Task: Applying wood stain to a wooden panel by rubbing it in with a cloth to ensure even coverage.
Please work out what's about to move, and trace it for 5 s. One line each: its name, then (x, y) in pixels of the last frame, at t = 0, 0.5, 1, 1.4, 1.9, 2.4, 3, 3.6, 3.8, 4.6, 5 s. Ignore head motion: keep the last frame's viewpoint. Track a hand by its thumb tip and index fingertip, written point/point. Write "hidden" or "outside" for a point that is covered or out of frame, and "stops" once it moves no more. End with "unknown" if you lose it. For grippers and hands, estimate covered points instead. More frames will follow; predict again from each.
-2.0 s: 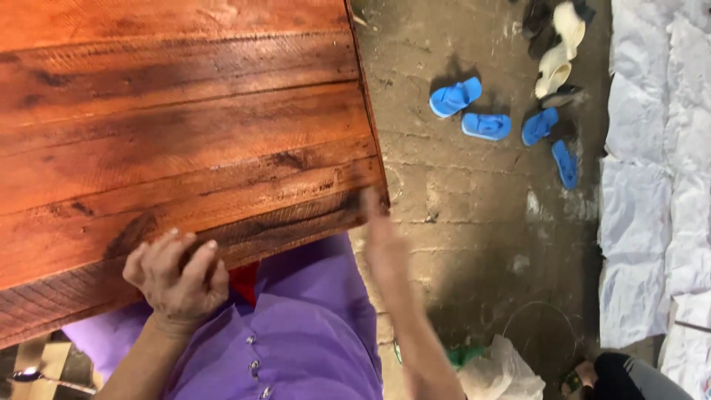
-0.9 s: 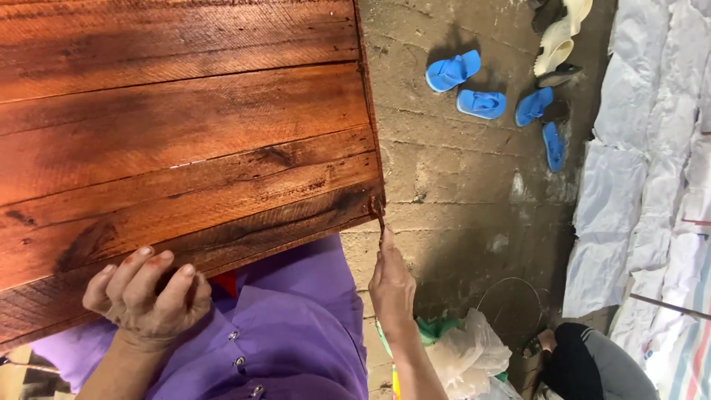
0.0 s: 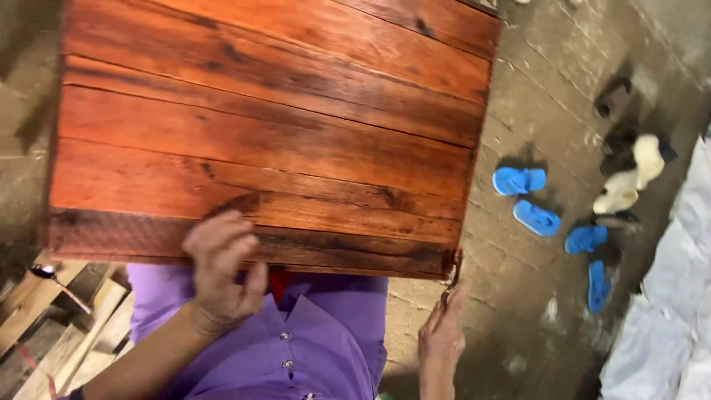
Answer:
red-stained wooden plank panel: (278, 128) (271, 137) (281, 120) (293, 111) (297, 112) (301, 116) (308, 118) (309, 120) (309, 120) (301, 114) (296, 108)
stained toothbrush: (451, 283) (342, 248) outside outside (49, 118) outside (56, 208) (42, 262) (60, 244) (252, 195) (43, 233)
left hand: (255, 263)/(253, 244) (252, 300)/(270, 264) outside/(5, 152) outside (43, 166)/(47, 142) (64, 35)/(52, 27) (53, 253)/(40, 221) (64, 303)/(37, 270) (83, 288)/(56, 260) (208, 265)/(226, 204) (74, 289)/(57, 245)
right hand: (436, 306)/(467, 290) (306, 302)/(353, 245) (405, 257)/(424, 233) (464, 243)/(495, 228) (464, 244)/(498, 229) (465, 244)/(498, 230) (465, 244)/(500, 231) (463, 243)/(487, 227) (463, 243)/(485, 228) (461, 244)/(476, 225) (458, 244)/(472, 226)

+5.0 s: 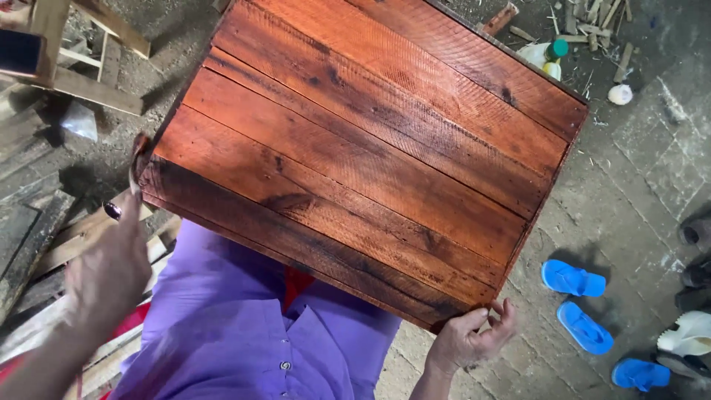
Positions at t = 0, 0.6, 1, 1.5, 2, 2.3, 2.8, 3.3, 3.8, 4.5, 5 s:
red-stained wooden plank panel: (367, 139) (369, 140) (368, 132) (364, 139) (365, 140) (351, 131) (353, 130) (354, 126) (355, 135) (373, 139) (389, 141)
stained toothbrush: (134, 178) (251, 229) (259, 203) (283, 140) (273, 98) (444, 200) (387, 89) outside (498, 96) (560, 133) (502, 214)
left hand: (135, 231)/(140, 191) (186, 276)/(204, 250) (211, 255)/(238, 214) (243, 189)/(273, 141) (244, 154)/(270, 101) (396, 213)/(428, 194) (349, 130)/(384, 94) (321, 41)/outside (459, 118)/(473, 108) (529, 159)/(531, 153) (461, 230)/(485, 221)

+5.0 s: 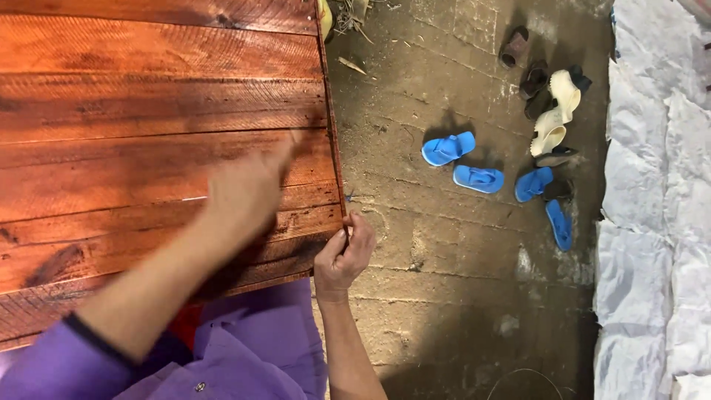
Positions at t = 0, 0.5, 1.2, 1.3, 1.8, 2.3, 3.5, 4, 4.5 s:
red-stained wooden plank panel: (128, 133) (139, 134) (148, 145) (141, 143) (140, 144) (144, 148) (122, 183) (90, 186) (116, 167)
stained toothbrush: (298, 136) (290, 230) (139, 224) (113, 223) (171, 248) (316, 216) (270, 288) (8, 362) outside
left hand: (271, 173)/(290, 151) (253, 271)/(282, 233) unknown
right hand: (345, 231)/(349, 214) (348, 231)/(354, 212) (348, 236)/(356, 218) (349, 234)/(355, 216) (351, 238)/(359, 218) (352, 241)/(381, 226) (350, 264)/(378, 235) (344, 248)/(368, 226) (350, 238)/(365, 221)

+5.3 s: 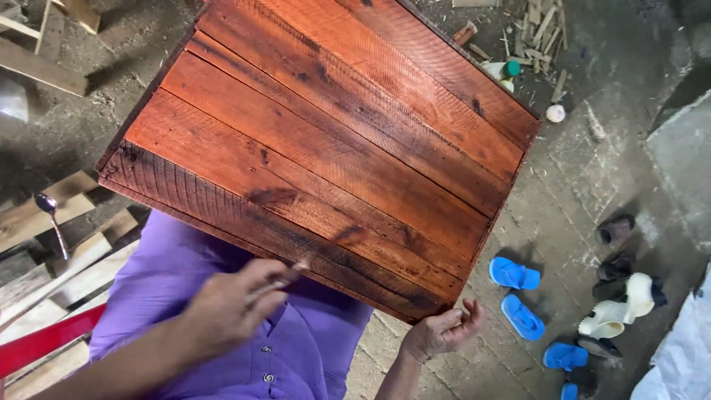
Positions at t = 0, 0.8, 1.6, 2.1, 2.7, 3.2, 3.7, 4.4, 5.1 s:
red-stained wooden plank panel: (328, 139) (304, 127) (307, 112) (310, 116) (321, 130) (339, 128) (344, 123) (344, 126) (340, 129)
stained toothbrush: (306, 262) (396, 216) (252, 23) (260, 14) outside (445, 67) (398, 76) (372, 92) (424, 155)
left hand: (279, 301)/(285, 271) (200, 180)/(204, 156) (215, 191)/(222, 185) (216, 189)/(217, 201) (210, 191)/(221, 186) (212, 191)/(223, 184) (207, 186)/(219, 182) (201, 187)/(218, 183) (197, 192)/(216, 185)
right hand: (460, 315)/(478, 301) (377, 245)/(404, 214) (294, 45)/(279, 24) (283, 27)/(294, 33) (324, 6)/outside (447, 110)/(449, 69) (400, 117)/(403, 100) (370, 141)/(376, 97) (418, 179)/(420, 156)

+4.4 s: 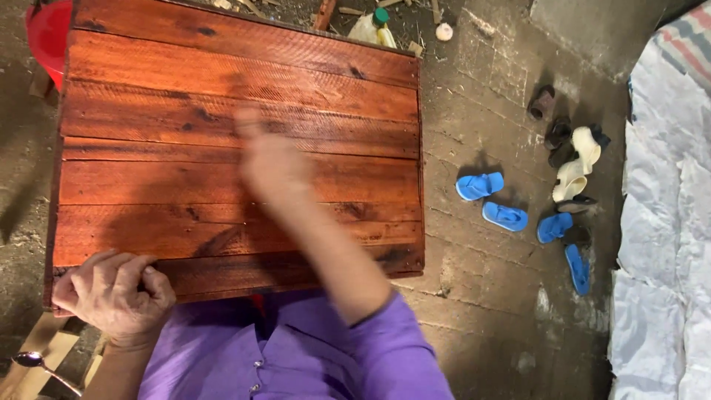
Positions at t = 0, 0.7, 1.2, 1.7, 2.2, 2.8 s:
red-stained wooden plank panel: (239, 150) (238, 154) (234, 157) (234, 155) (229, 157) (249, 164)
stained toothbrush: (244, 109) (320, 139) (420, 147) (407, 175) (285, 212) (362, 243)
left hand: (138, 272)/(152, 260) (138, 278)/(151, 263) (138, 278)/(150, 262) (133, 282)/(147, 268) (134, 284)/(149, 269) (130, 286)/(142, 271)
right hand: (268, 152)/(252, 111) (326, 162)/(319, 140) (422, 197)/(419, 147) (404, 211)/(407, 175) (308, 243)/(294, 212) (371, 282)/(358, 253)

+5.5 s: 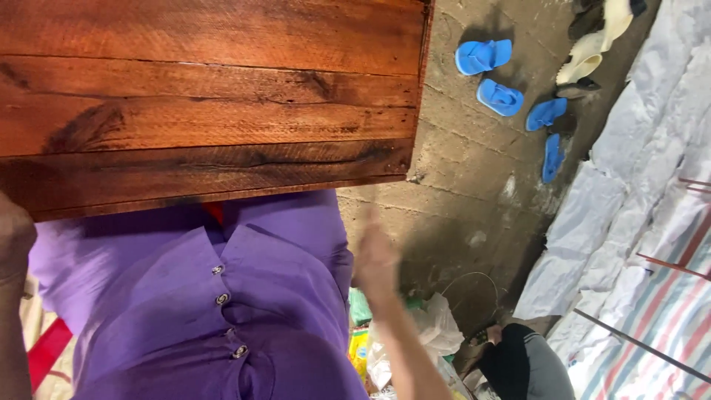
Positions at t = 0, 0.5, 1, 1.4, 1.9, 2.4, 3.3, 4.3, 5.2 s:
red-stained wooden plank panel: hidden hidden (185, 35) (156, 2) outside outside outside outside outside
stained toothbrush: (369, 211) (353, 203) (414, 168) (369, 98) outside outside outside outside outside
right hand: (372, 243)/(370, 213) (355, 240)/(351, 214) (410, 207)/(416, 182) (388, 153)/(374, 100) (415, 51)/outside outside outside outside outside

